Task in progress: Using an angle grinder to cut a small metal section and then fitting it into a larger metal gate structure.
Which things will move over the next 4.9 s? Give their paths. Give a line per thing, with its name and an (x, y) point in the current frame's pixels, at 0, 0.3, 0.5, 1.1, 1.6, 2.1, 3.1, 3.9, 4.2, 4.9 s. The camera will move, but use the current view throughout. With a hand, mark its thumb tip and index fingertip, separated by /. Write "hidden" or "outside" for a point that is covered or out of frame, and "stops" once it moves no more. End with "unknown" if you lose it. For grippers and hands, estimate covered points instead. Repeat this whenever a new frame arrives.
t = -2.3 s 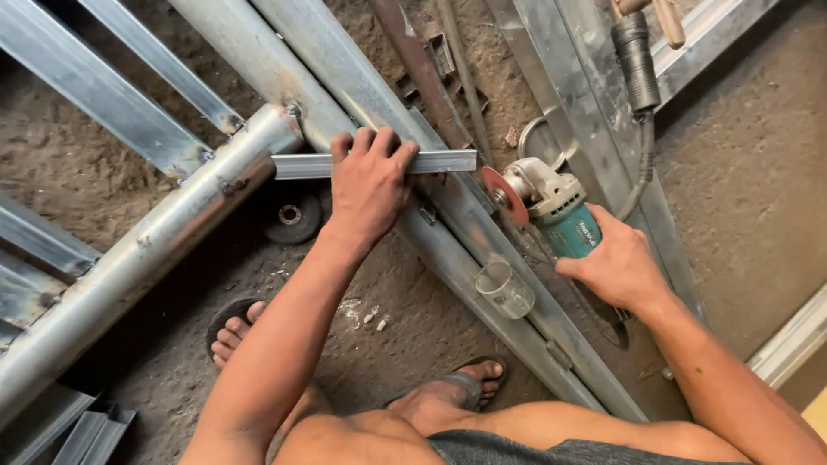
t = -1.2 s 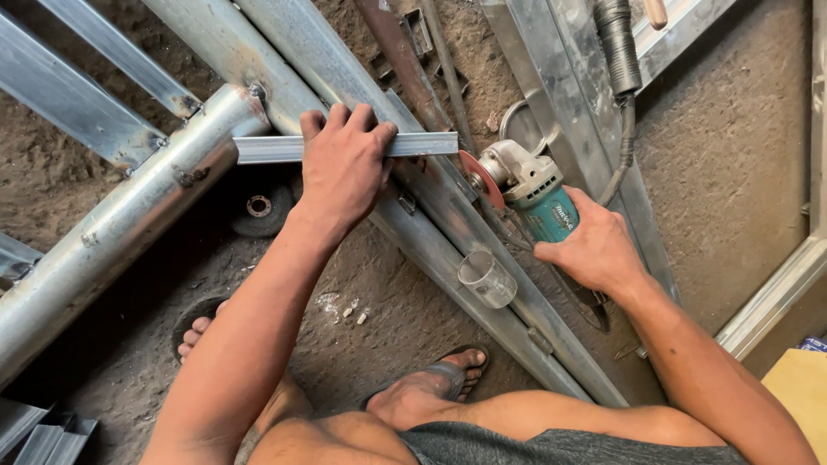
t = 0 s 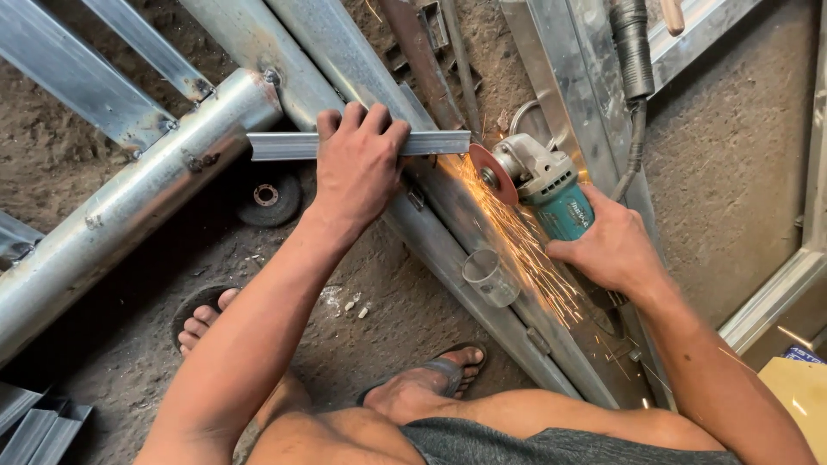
teal angle grinder with red disc: (565, 212) (564, 208) (566, 206) (562, 202) (557, 199) (558, 203) (554, 205) (549, 199) (543, 196) (559, 214)
short square metal tube: (359, 145) (357, 147) (358, 148) (359, 155) (361, 170) (371, 180) (371, 181) stops
left hand: (400, 155)/(394, 139) (404, 152)/(394, 142) (402, 147)/(394, 145) (401, 150)/(396, 149) (398, 163)/(398, 159) (404, 166)/(403, 158) (404, 167)/(404, 162) (403, 175)/(406, 169) (405, 173)/(407, 168) (400, 178)/(399, 165)
right hand: (542, 250)/(564, 199) (543, 248)/(565, 198) (545, 246)/(567, 198) (534, 244)/(561, 210) (531, 243)/(559, 220) (540, 240)/(563, 212) (527, 244)/(554, 200) (521, 244)/(545, 223) (520, 236)/(545, 215) (527, 248)/(564, 198)

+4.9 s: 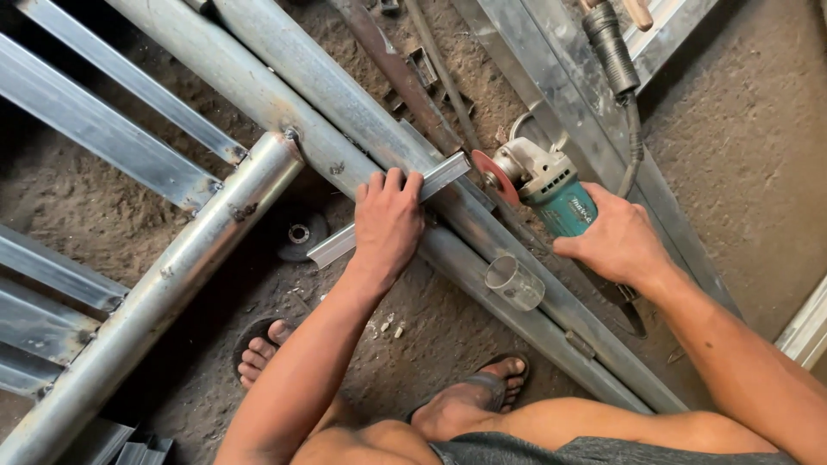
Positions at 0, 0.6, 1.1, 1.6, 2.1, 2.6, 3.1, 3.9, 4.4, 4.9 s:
teal angle grinder with red disc: (566, 209) (569, 206) (597, 152) (630, 88) (671, 10) (635, 60) (612, 127) (569, 174) stops
short square metal tube: (389, 209) (395, 219) (389, 209) (397, 222) (422, 235) (422, 235) (381, 183) (383, 188) stops
left hand: (414, 201)/(411, 189) (419, 210)/(420, 194) (416, 199)/(410, 188) (415, 235)/(390, 210) (301, 385)/(254, 375) (369, 291)/(344, 280) (411, 190)/(412, 168) (417, 178)/(405, 165) stops
right hand: (540, 245)/(570, 194) (562, 244)/(579, 185) unknown

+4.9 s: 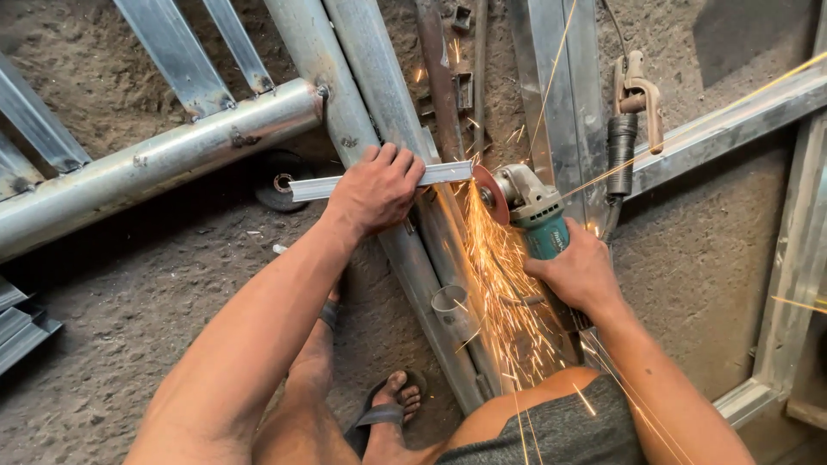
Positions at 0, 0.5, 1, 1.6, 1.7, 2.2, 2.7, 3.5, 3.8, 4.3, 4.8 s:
teal angle grinder with red disc: (547, 238) (544, 233) (548, 235) (539, 223) (539, 220) (533, 210) (531, 213) (535, 206) (536, 201) (537, 198) (538, 192)
short square metal tube: (381, 181) (380, 182) (385, 188) (401, 211) (404, 206) stops
left hand: (418, 187)/(411, 166) (417, 187)/(410, 170) (413, 190)/(413, 172) (434, 202)/(415, 182) (440, 196)/(414, 180) stops
right hand: (529, 265)/(551, 237) (522, 264)/(546, 233) (528, 262)/(551, 238) (519, 253)/(542, 234) (518, 252)/(540, 233) (513, 245)/(534, 229) (516, 241)/(537, 223) (514, 236)/(536, 216) (518, 230)/(538, 214) (513, 232)/(538, 215) (510, 227)/(537, 206)

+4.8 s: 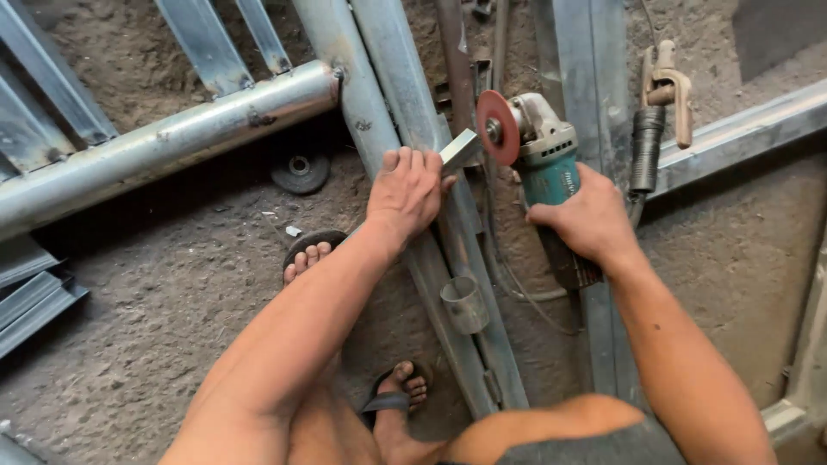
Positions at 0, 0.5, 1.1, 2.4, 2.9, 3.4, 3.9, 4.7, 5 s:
teal angle grinder with red disc: (552, 181) (553, 198) (554, 191) (576, 190) (571, 215) (569, 214) (565, 209) stops
left hand: (453, 180)/(428, 166) (455, 179)/(424, 164) (436, 175)/(425, 161) (449, 177)/(422, 160) (435, 180)/(424, 165) (433, 177)/(426, 164) (438, 183)/(430, 165) stops
right hand: (522, 215)/(551, 196) (529, 232)/(556, 213) (531, 223)/(560, 204) (549, 219)/(577, 195) (552, 243)/(578, 208) (550, 245)/(576, 204) (536, 242)/(567, 203) (545, 244)/(570, 209) (540, 245)/(561, 213)

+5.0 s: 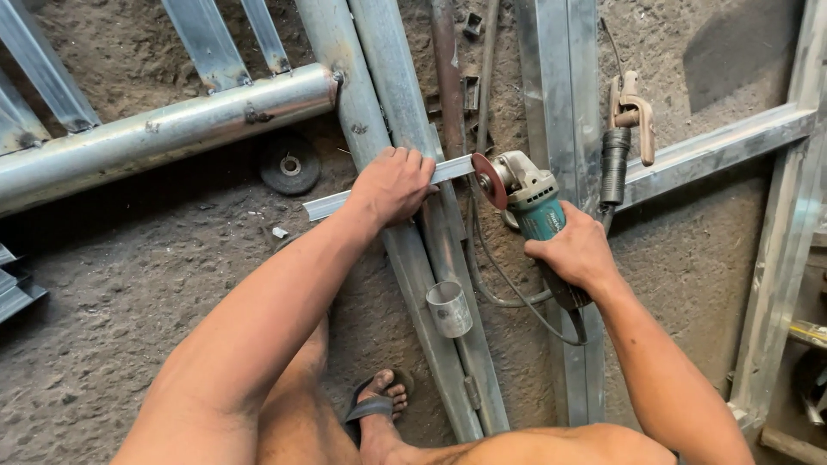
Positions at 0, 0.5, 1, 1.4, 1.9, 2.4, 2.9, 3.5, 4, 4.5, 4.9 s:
teal angle grinder with red disc: (541, 220) (542, 218) (546, 224) (553, 224) (564, 248) (614, 230) (623, 274) (557, 309) (553, 294) (513, 225) (511, 186)
short square metal tube: (389, 187) (389, 189) (389, 191) (387, 190) (392, 192) (392, 190) (392, 190) (392, 190) (381, 205) outside (26, 46)
left hand: (428, 189)/(418, 171) (427, 188)/(418, 173) (423, 190)/(417, 176) (420, 190)/(417, 176) (433, 194)/(428, 180) (560, 328)/(529, 306) (579, 362)/(523, 339) (460, 294)/(456, 272) (380, 216)/(362, 187) (51, 138)/(2, 116) (50, 46)/(47, 33)
right hand: (524, 250)/(542, 223) (528, 246)/(547, 219) (530, 253)/(552, 221) (535, 252)/(561, 215) (552, 274)/(569, 257) (587, 235)/(577, 239) (596, 284)/(576, 259) (531, 325)/(548, 304) (533, 309)/(566, 277) (496, 245)/(515, 229) (491, 207)/(520, 189)

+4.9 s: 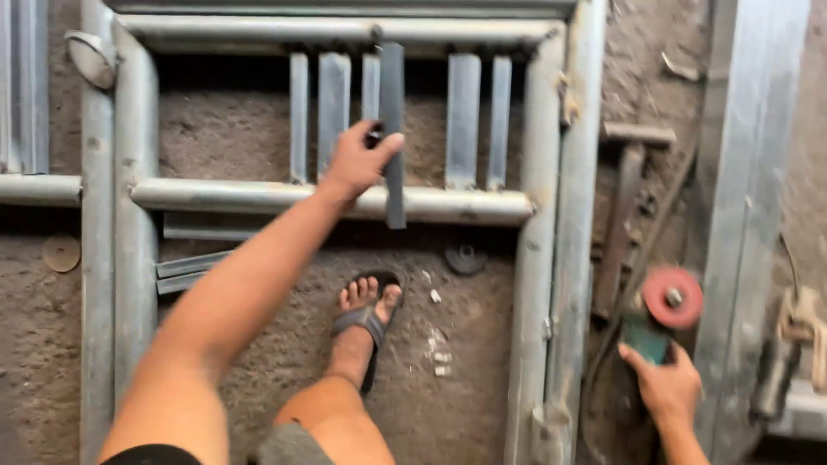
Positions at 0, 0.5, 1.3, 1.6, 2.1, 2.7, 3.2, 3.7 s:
short square metal tube: (393, 136) (421, 114) (411, 114) (409, 111) (412, 113) (417, 110) (423, 105) (424, 103)
left hand: (403, 139)/(399, 131) (423, 109)/(420, 106) (414, 110)/(416, 111) (409, 108)/(416, 117) (411, 109)/(418, 114) (430, 128)/(418, 125) (436, 117)/(413, 98) (435, 114)/(424, 97)
right hand: (625, 348)/(659, 345) (617, 353)/(671, 358) (615, 334)/(672, 345) (616, 330)/(671, 342) (615, 330)/(668, 340) (614, 326)/(668, 337) (615, 327)/(669, 337) (617, 332)/(669, 341)

